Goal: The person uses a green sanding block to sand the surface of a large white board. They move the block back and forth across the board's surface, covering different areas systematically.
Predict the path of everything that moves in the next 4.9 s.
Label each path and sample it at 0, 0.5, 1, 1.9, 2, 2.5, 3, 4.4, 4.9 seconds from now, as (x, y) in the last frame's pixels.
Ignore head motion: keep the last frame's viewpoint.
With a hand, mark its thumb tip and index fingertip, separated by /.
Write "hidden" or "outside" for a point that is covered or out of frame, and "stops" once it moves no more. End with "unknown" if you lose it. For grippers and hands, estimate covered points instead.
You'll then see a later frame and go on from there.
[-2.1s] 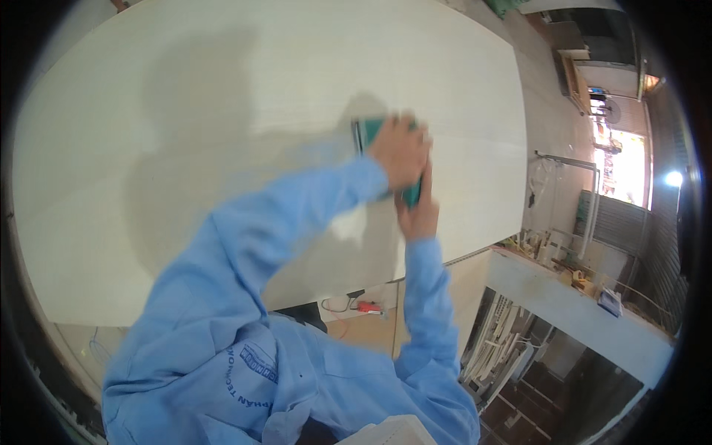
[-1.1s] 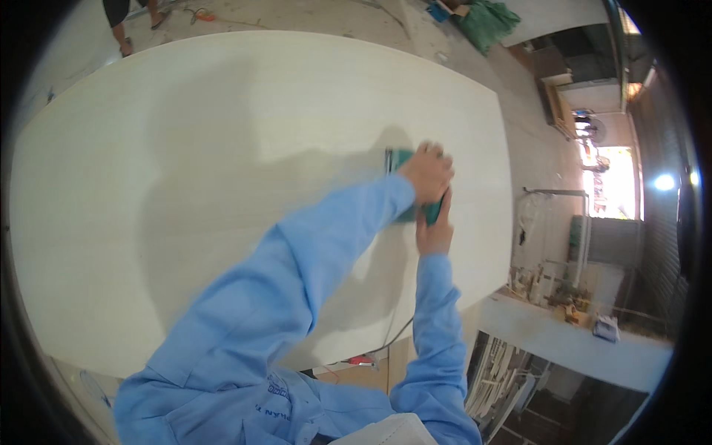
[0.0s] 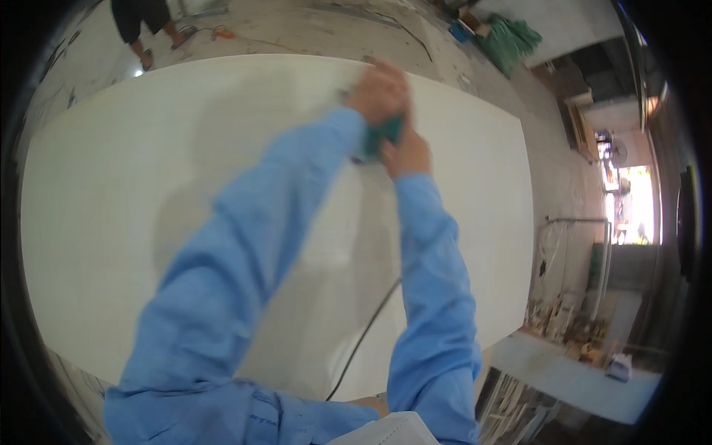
green corded electric sander: (378, 120) (293, 288) (168, 96) (402, 342) (386, 355) (141, 359) (171, 403) (75, 340) (77, 330)
left hand: (398, 98)/(398, 94) (318, 289)/(321, 276) (168, 76)/(179, 66) (439, 346)/(444, 331) (412, 372)/(418, 357) (139, 355)/(129, 340) (167, 405)/(155, 395) (67, 325)/(66, 318) (73, 322)/(73, 317)
right hand: (382, 144)/(402, 114) (311, 328)/(335, 289) (183, 116)/(185, 70) (404, 361)/(443, 344) (378, 384)/(416, 370) (172, 376)/(141, 344) (202, 415)/(167, 395) (96, 361)/(77, 335) (93, 355)/(80, 333)

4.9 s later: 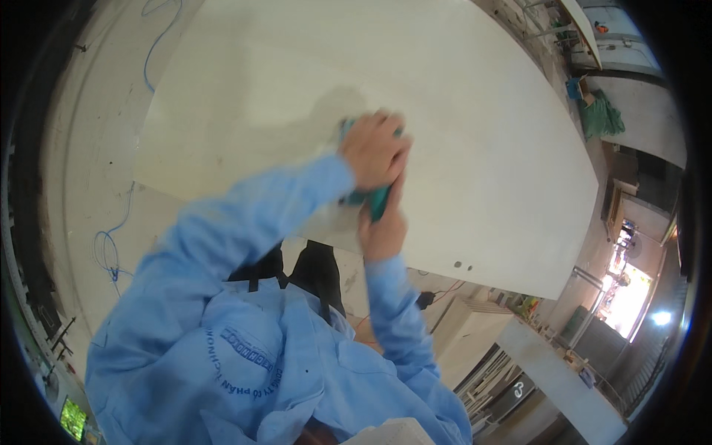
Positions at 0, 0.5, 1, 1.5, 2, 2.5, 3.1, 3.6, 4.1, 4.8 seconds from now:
green corded electric sander: (370, 165) (346, 219) (423, 63) (379, 216) (471, 138) (450, 181) (398, 146) (399, 60) outside (378, 105)
left hand: (403, 154)/(401, 148) (378, 216)/(379, 209) (451, 50)/(445, 50) (409, 224)/(414, 215) (500, 138)/(495, 132) (475, 194)/(476, 185) (428, 140)/(429, 130) (428, 48)/(427, 46) outside (405, 90)/(410, 87)
right hand: (369, 204)/(408, 171) (340, 258)/(376, 231) (419, 88)/(451, 64) (370, 257)/(407, 231) (463, 161)/(497, 149) (438, 217)/(476, 201) (394, 185)/(429, 155) (405, 96)/(435, 63) outside (374, 149)/(412, 108)

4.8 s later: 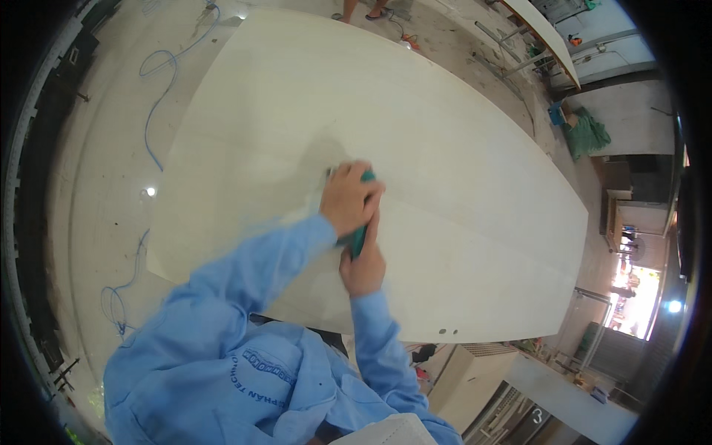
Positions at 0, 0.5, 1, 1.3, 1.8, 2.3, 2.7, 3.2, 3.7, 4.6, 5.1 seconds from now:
green corded electric sander: (353, 210) (370, 140) (401, 43) (457, 91) (381, 203) (420, 114) (470, 194) (375, 146) (435, 68) (463, 141) (487, 128)
left hand: (376, 194)/(380, 189) (396, 121)/(400, 106) (423, 16)/(421, 18) (479, 72)/(476, 72) (407, 190)/(414, 179) (437, 92)/(439, 93) (491, 187)/(491, 187) (393, 128)/(399, 124) (451, 63)/(457, 51) (308, 126)/(309, 119) (280, 122)/(278, 114)
right hand: (352, 249)/(382, 211) (375, 177)/(403, 136) (413, 46)/(424, 29) (459, 104)/(480, 82) (385, 242)/(413, 207) (422, 143)/(445, 107) (464, 218)/(494, 198) (383, 177)/(405, 140) (438, 72)/(450, 56) (464, 159)/(489, 139) (488, 139)/(509, 124)

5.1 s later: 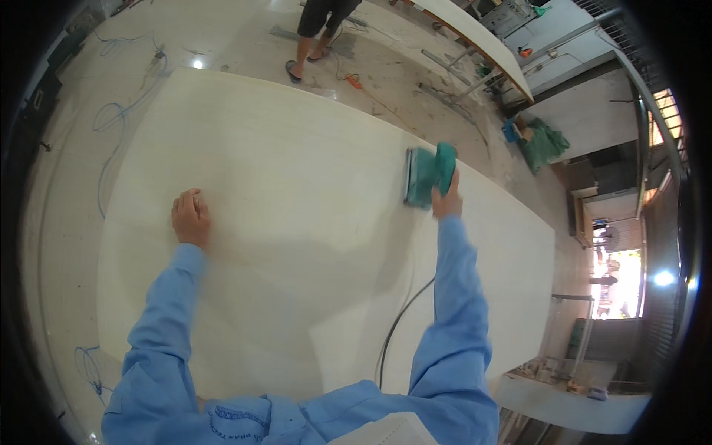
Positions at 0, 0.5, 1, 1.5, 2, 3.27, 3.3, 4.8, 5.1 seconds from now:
green corded electric sander: (431, 176) (428, 139) (335, 193) (357, 99) (320, 88) (350, 99) (360, 102) (454, 168) (467, 246)
left hand: (201, 202)/(198, 193) (202, 202)/(196, 194) (205, 205)/(202, 195) (208, 213)/(203, 199) (201, 213)/(199, 201) (180, 206)/(180, 197) (178, 205)/(179, 197) (187, 205)/(186, 197) (197, 199)/(194, 192)
right hand: (433, 188)/(456, 167) (429, 151)/(453, 135) (351, 217)/(371, 176) (359, 108)/(385, 84) (325, 97)/(346, 69) (351, 112)/(371, 87) (363, 116)/(382, 92) (457, 183)/(480, 167) (464, 261)/(493, 247)

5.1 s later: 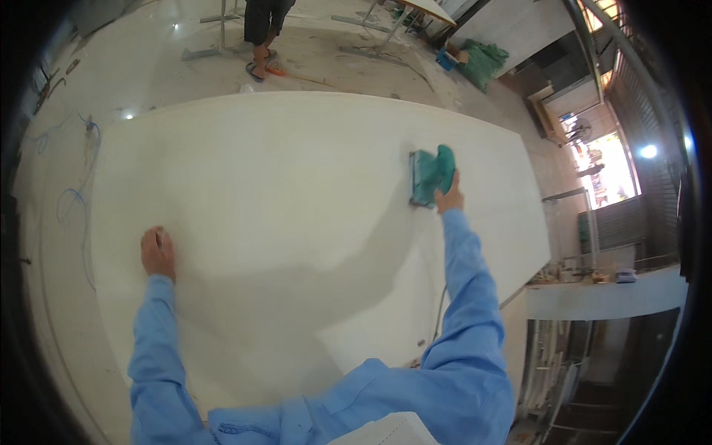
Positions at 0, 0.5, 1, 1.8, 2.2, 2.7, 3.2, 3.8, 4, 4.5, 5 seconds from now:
green corded electric sander: (432, 176) (312, 345) (200, 320) (157, 366) (289, 397) (183, 393) (271, 385) (249, 349) (293, 381) (174, 318) (221, 399)
left hand: (165, 234)/(161, 230) (303, 359)/(288, 337) (190, 293)/(186, 283) (135, 343)/(132, 339) (288, 392)/(276, 388) (160, 377)/(160, 376) (279, 379)/(269, 374) (249, 329)/(244, 325) (306, 371)/(298, 364) (160, 288)/(160, 285) (213, 386)/(208, 385)
right hand: (435, 191)/(458, 168) (336, 358)/(344, 327) (233, 332)/(204, 298) (184, 375)/(145, 355) (324, 401)/(302, 382) (214, 395)/(174, 376) (311, 398)/(293, 376) (281, 369)/(264, 343) (323, 398)/(313, 376) (204, 335)/(175, 303) (258, 407)/(233, 392)

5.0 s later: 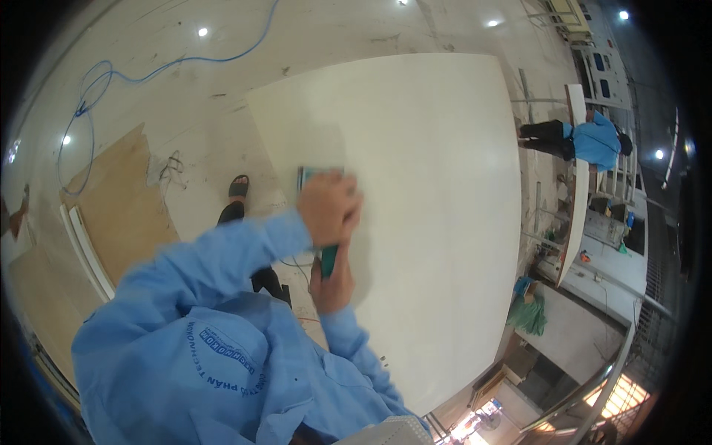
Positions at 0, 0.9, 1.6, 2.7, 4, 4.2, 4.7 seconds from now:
green corded electric sander: (325, 217) (297, 85) (300, 135) (387, 90) (271, 118) (345, 88) (387, 103)
left hand: (357, 213)/(354, 207) (323, 55)/(317, 57) (329, 108)/(326, 106) (424, 80)/(418, 75) (296, 136)/(301, 131) (375, 103)/(375, 99) (417, 120)/(416, 115)
right hand: (319, 257)/(351, 234) (309, 123)/(329, 75) (321, 170)/(340, 130) (373, 116)/(417, 94) (228, 141)/(277, 143) (300, 107)/(352, 110) (354, 114)/(402, 122)

